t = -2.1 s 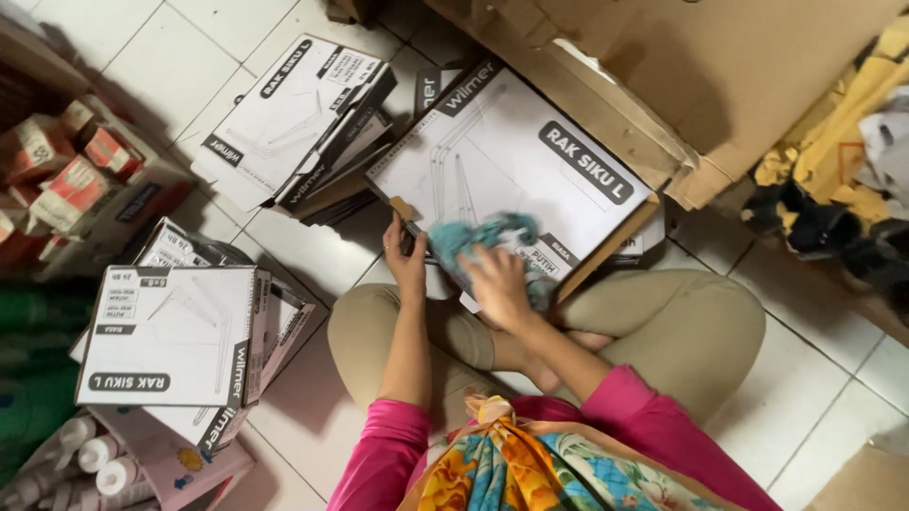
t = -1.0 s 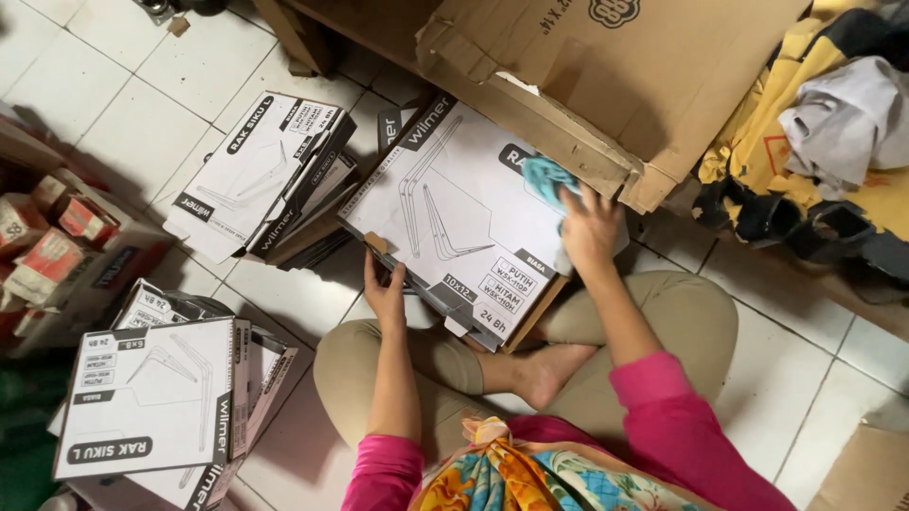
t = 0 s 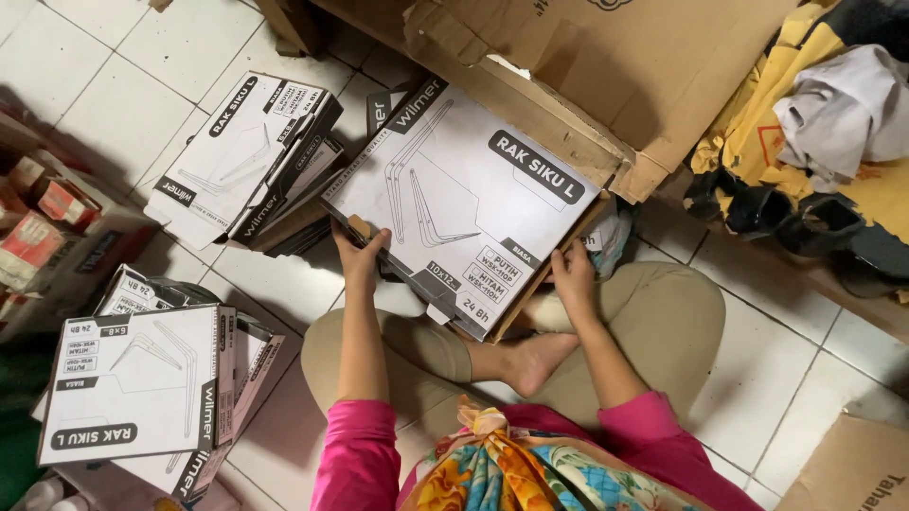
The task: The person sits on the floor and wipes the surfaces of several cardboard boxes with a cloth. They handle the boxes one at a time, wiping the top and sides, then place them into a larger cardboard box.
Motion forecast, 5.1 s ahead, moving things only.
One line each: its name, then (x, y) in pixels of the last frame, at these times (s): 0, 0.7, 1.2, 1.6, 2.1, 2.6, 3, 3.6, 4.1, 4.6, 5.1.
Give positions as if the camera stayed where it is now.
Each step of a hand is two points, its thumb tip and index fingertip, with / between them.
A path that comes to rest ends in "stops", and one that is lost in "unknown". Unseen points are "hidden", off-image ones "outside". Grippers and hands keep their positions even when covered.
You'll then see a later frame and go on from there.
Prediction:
white 10x12 Wilmer bracket box: (466, 207) (469, 230) (458, 217) (459, 218) (461, 256) (439, 302) (438, 273) (602, 12) outside outside outside
left hand: (392, 227)/(334, 221) (410, 268)/(340, 260) (386, 279)/(352, 283) (342, 229)/(330, 252) (367, 285)/(344, 276) (348, 377)/(329, 345) (326, 362)/(304, 340) outside outside (504, 21)/outside (599, 106)/(595, 98)
right hand: (556, 251)/(575, 240) (543, 260)/(590, 232) (537, 229)/(577, 195) (536, 227)/(565, 204) (537, 256)/(573, 221) (533, 293)/(562, 234) (553, 278)/(597, 200) (697, 56)/(772, 18) (696, 46)/(765, 24) (646, 134)/(690, 81) (701, 71)/(702, 59)

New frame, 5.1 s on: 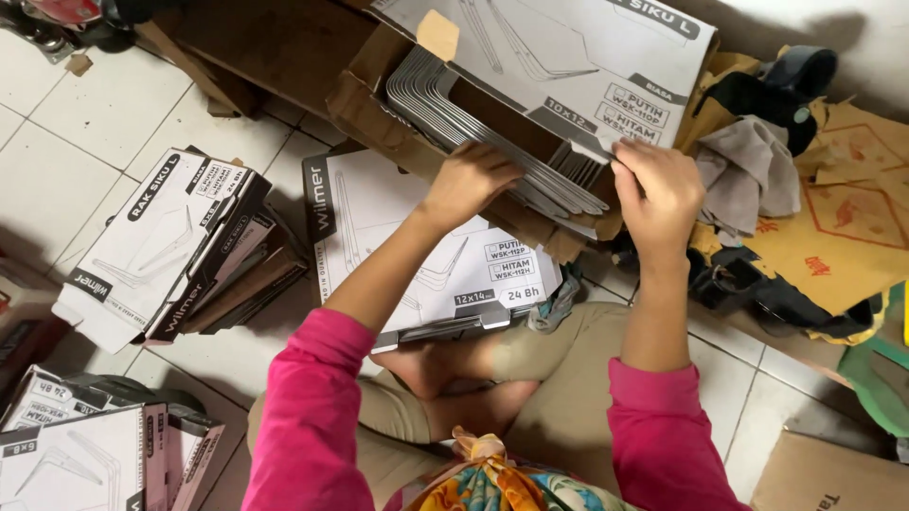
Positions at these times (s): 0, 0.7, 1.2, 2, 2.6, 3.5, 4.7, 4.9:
white 10x12 Wilmer bracket box: (547, 68) (546, 80) (551, 68) (545, 90) (543, 86) (548, 83) (547, 90) (547, 91)
left hand: (524, 185)/(520, 176) (552, 162)/(559, 162) (535, 194)/(545, 183) (436, 152)/(444, 142) (434, 128)/(425, 126) (541, 193)/(537, 188) (537, 199)/(533, 191) (536, 204)/(532, 193)
right hand: (610, 156)/(610, 146) (605, 170)/(604, 165) (602, 174)/(598, 166) (544, 227)/(556, 199) (563, 195)/(557, 190) (565, 197)/(561, 212) (565, 205)/(567, 202) (562, 208)/(564, 203)

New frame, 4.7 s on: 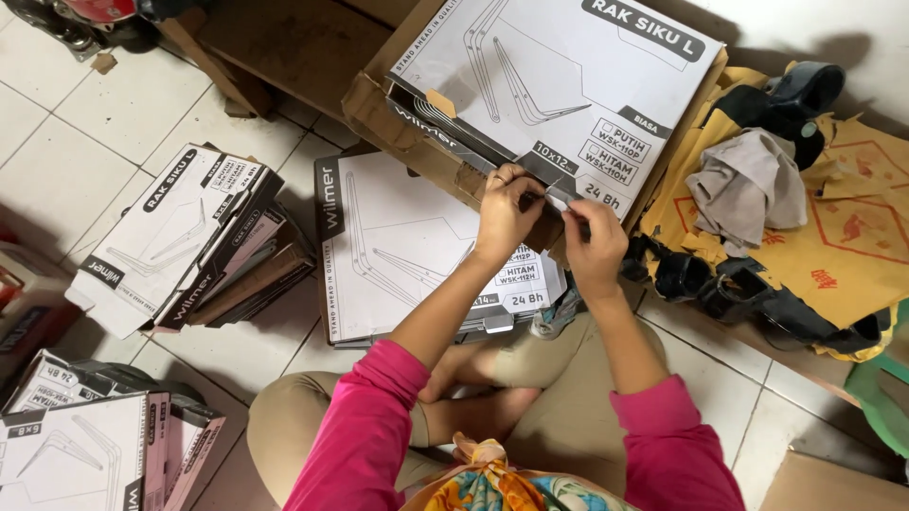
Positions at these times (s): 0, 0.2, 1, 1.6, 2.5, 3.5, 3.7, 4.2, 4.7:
left hand: (541, 202)/(537, 193) (540, 206)/(537, 196) (542, 203)/(535, 187) (437, 116)/(431, 126) (439, 114)/(433, 92) (432, 127)/(424, 115) (433, 123)/(424, 112) (432, 130)/(426, 117) (423, 124)/(401, 90)
right hand: (569, 206)/(571, 203) (565, 210)/(568, 205) (559, 211)/(547, 202) (552, 205)/(544, 207) (549, 200)/(546, 206) (553, 200)/(546, 205) (553, 200)/(545, 203) (491, 172)/(493, 166) (442, 134)/(434, 115)

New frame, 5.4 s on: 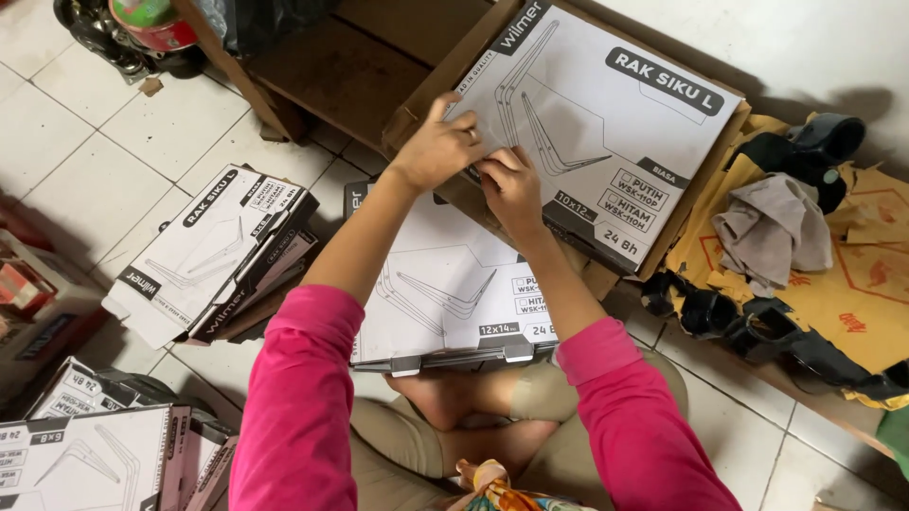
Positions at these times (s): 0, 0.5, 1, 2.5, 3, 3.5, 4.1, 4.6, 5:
teal patterned cloth: (573, 359) (573, 359) (573, 359) (573, 359) (573, 359) (573, 359) (567, 342) (538, 329) (520, 338)
white 10x12 Wilmer bracket box: (591, 133) (589, 138) (587, 139) (614, 122) (602, 177) stops
left hand: (463, 143)/(466, 151) (469, 153)/(462, 165) (520, 232)/(471, 156) (512, 198)/(494, 143) (367, 337)/(352, 320) (346, 325)/(346, 331) stops
right hand: (488, 168)/(478, 169) (480, 169)/(475, 176) (584, 254)/(592, 225) (618, 210)/(617, 180) (530, 297)/(525, 293) (577, 299)/(590, 312) (589, 310)/(588, 297) (515, 314)/(505, 302) (413, 328)/(398, 325)

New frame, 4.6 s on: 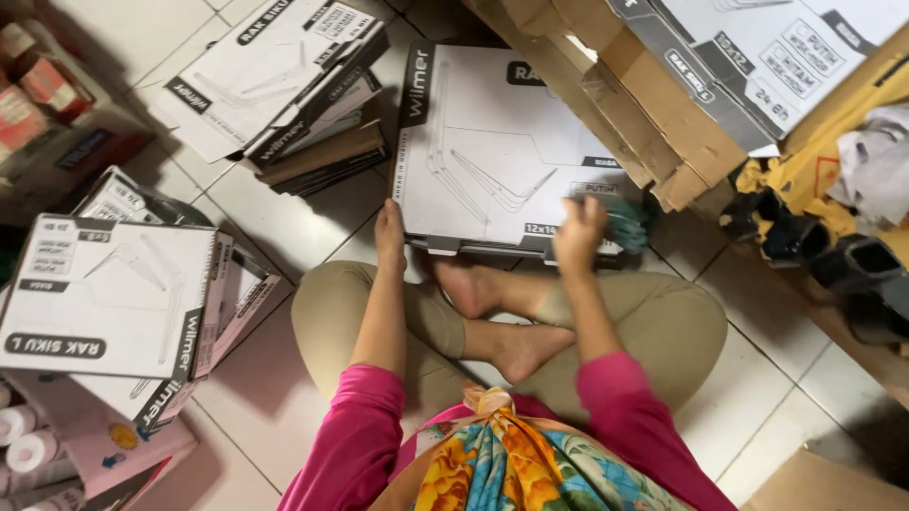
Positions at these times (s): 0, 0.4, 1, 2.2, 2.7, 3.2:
teal patterned cloth: (616, 221) (600, 224) (585, 198) (579, 188) (594, 188) (602, 194)
right hand: (570, 219)/(564, 204) (466, 210)/(454, 201) (598, 227)/(593, 207) (582, 223)/(619, 186) (583, 237)/(616, 191) (582, 210)/(579, 204)

